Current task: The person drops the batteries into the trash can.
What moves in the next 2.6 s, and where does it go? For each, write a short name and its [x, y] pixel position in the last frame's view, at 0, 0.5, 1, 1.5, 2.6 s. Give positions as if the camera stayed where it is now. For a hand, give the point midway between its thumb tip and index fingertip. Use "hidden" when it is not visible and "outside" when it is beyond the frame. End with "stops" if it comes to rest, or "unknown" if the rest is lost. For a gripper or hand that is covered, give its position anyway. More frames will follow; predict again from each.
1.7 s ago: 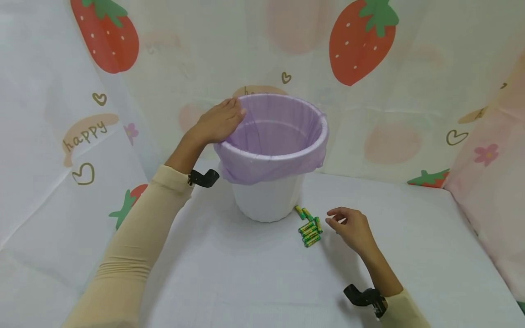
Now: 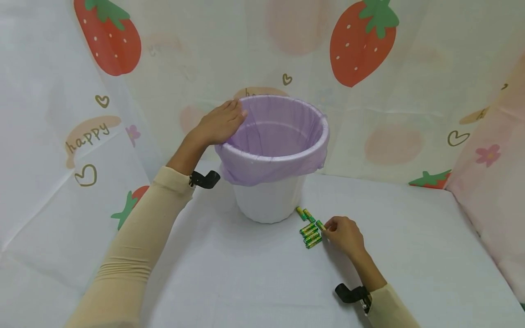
green and yellow battery: [322, 226] [324, 225] [327, 220] [328, 208] hidden
right hand: [317, 226] [320, 226] [322, 217] [325, 206] unknown

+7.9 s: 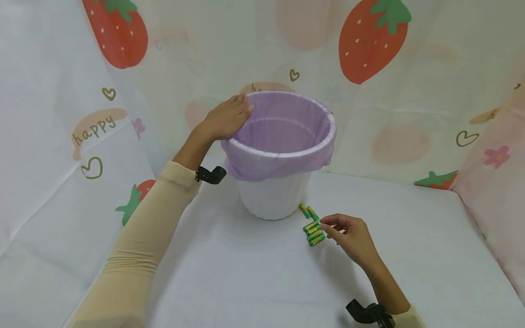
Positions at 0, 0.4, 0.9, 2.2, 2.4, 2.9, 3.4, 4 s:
right hand: [314, 221] [315, 226] [314, 229] [312, 244] [312, 243] [311, 237] [313, 232] unknown

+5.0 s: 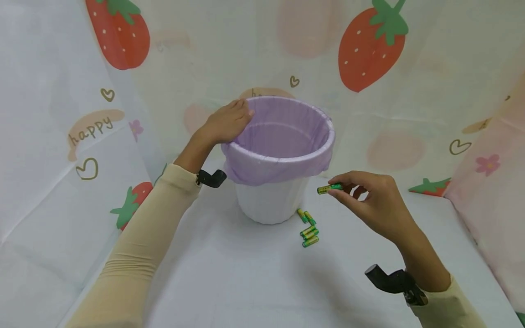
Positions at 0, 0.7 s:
green and yellow battery: [330, 189] [320, 138]
right hand: [323, 190] [313, 139]

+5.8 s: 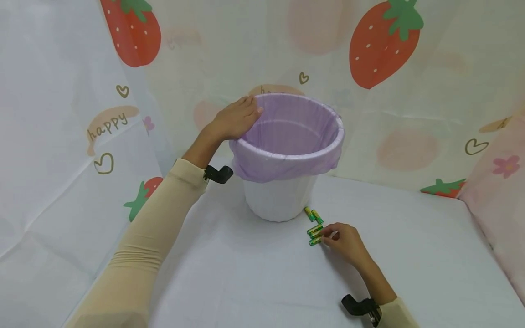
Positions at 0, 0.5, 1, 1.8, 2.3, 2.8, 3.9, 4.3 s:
green and yellow battery: [317, 241] [316, 241] [316, 242] [317, 244] [317, 236] [322, 225] [345, 164] hidden
right hand: [314, 232] [312, 235] [312, 238] [314, 239] [314, 234] [317, 223] [342, 160] unknown

